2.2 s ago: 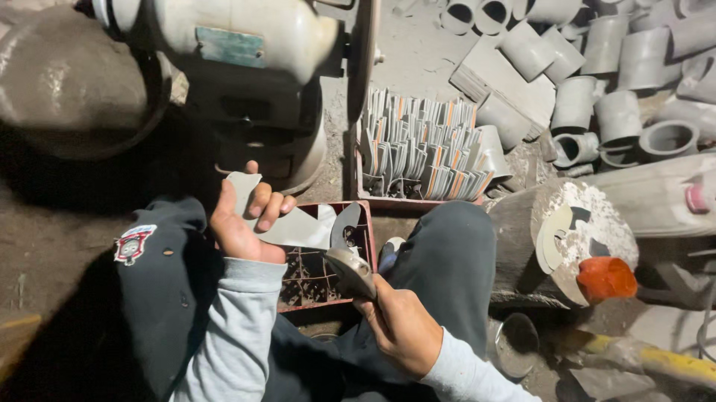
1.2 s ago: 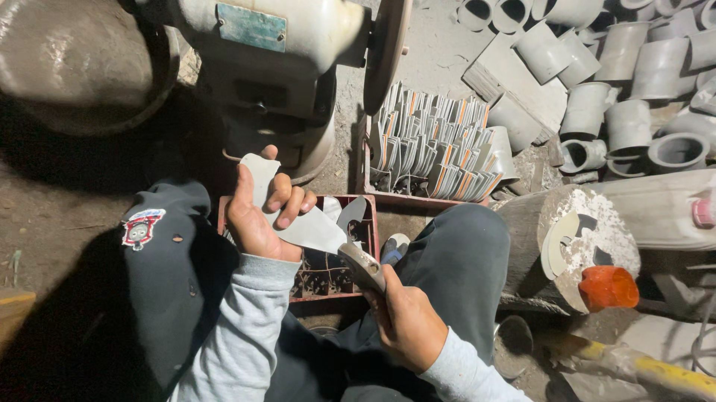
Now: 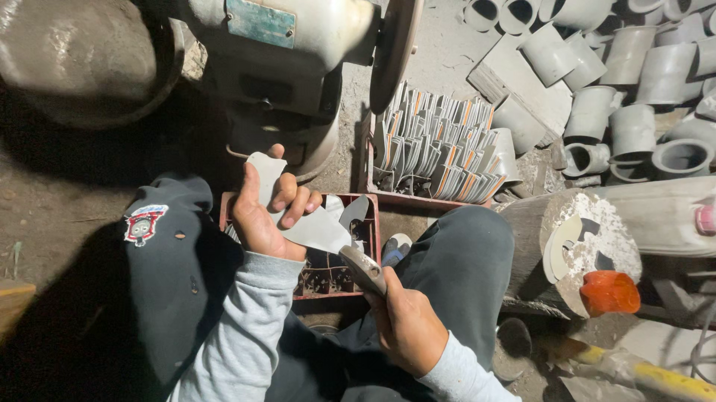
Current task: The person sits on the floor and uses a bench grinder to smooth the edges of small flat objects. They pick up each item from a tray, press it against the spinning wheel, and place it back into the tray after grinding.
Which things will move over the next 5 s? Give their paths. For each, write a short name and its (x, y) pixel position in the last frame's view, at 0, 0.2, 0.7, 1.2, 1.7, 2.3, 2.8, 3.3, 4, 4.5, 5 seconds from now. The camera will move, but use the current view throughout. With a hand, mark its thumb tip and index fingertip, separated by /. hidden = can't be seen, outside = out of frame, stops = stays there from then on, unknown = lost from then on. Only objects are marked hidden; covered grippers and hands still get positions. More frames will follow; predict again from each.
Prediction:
light gray curved flat plastic piece: (298, 228) (298, 228) (302, 232) (311, 238) (283, 216) (370, 222) (413, 162) (367, 126) (373, 169) (371, 126) (370, 126)
knife with worn brown handle: (365, 270) (365, 271) (356, 282) (351, 285) (473, 244) hidden hidden hidden hidden hidden hidden
left hand: (239, 164)/(279, 151) (241, 162)/(281, 150) (259, 162)/(297, 154) (280, 167)/(312, 165) (227, 167)/(263, 152) (343, 212)/(333, 188) (405, 198)/(392, 165) (357, 173)/(356, 152) (357, 213)/(360, 185) (364, 175)/(370, 159) (364, 176)/(372, 159)
right hand: (370, 300)/(380, 273) (370, 302)/(382, 270) (365, 307)/(373, 279) (361, 312)/(369, 285) (480, 282)/(478, 262) (472, 299)/(475, 312) (425, 140)/(430, 131) (391, 120)/(383, 94) (387, 169)/(374, 148) (389, 131)/(383, 95) (381, 140)/(378, 99)

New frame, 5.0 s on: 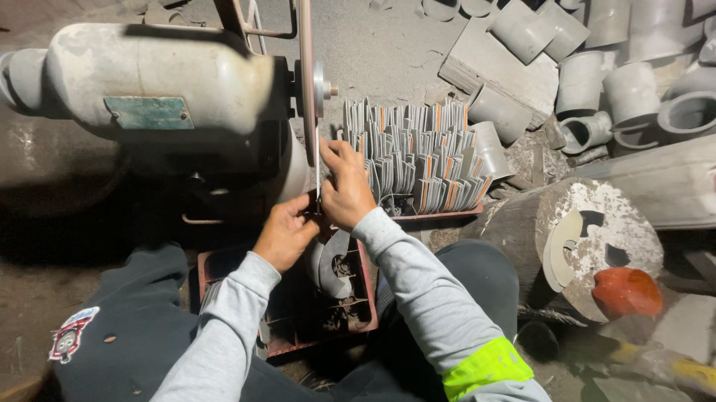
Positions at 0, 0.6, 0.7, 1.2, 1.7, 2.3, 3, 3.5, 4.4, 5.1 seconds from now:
light gray curved flat plastic piece: (318, 170) (335, 184) (325, 171) (316, 169) (336, 208) (317, 167) (339, 179) (315, 162) (331, 208) (319, 180)
left hand: (323, 223)/(330, 201) (332, 236)/(326, 207) (330, 223)/(330, 199) (320, 221)/(326, 205) (314, 258)/(308, 219) (320, 216)/(329, 197) (334, 235)/(331, 205) (321, 193)/(322, 199) (339, 254)/(317, 203) (324, 208)/(331, 190)
right hand: (332, 182)/(319, 140) (349, 195)/(330, 168) (343, 184)/(328, 152) (332, 188)/(318, 145) (357, 218)/(333, 200) (331, 176)/(318, 138) (347, 198)/(333, 170) (332, 163)/(319, 126) (357, 194)/(353, 178) (336, 177)/(319, 141)

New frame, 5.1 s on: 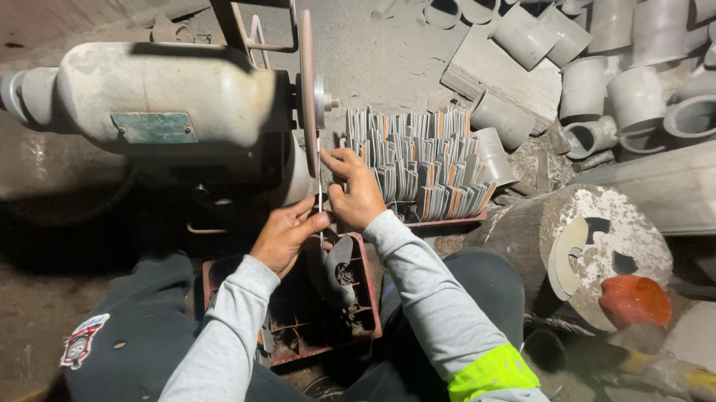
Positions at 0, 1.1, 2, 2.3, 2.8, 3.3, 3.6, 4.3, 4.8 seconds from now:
light gray curved flat plastic piece: (320, 188) (316, 194) (339, 204) (327, 178) (318, 171) (320, 233) (322, 237) (310, 319) (310, 319)
dark gray curved flat plastic piece: (331, 269) (331, 269) (331, 269) (331, 269) (331, 269) (331, 269) (331, 269) (331, 269) (333, 241)
left hand: (325, 216)/(333, 198) (325, 241)/(321, 208) (337, 255)/(316, 213) (331, 225)/(334, 202) (322, 215)/(331, 195) (290, 271)/(299, 240) (302, 278)/(305, 246) (293, 270)/(280, 240) (300, 269)/(287, 240)
right hand: (337, 185)/(320, 149) (338, 198)/(319, 170) (347, 217)/(355, 206) (343, 193)/(330, 162) (333, 187)/(323, 147) (354, 236)/(339, 217) (348, 232)/(337, 215) (314, 287)/(312, 279) (338, 268)/(347, 238)

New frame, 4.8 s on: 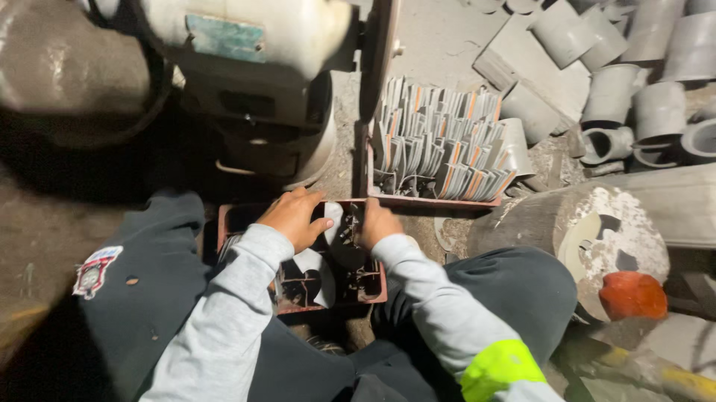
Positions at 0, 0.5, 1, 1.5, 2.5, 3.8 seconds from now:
dark gray curved flat plastic piece: (368, 199) (395, 150) (384, 118) (388, 163) (391, 165) (387, 181)
left hand: (330, 223)/(318, 194) (374, 211)/(380, 206) (366, 170)/(364, 158) (355, 216)/(344, 178) (357, 217)/(348, 180) (391, 243)/(370, 222)
right hand: (357, 234)/(369, 206) (390, 154)/(401, 123) (380, 133)/(373, 97) (393, 167)/(381, 144) (389, 180)/(372, 154) (398, 207)/(386, 178)

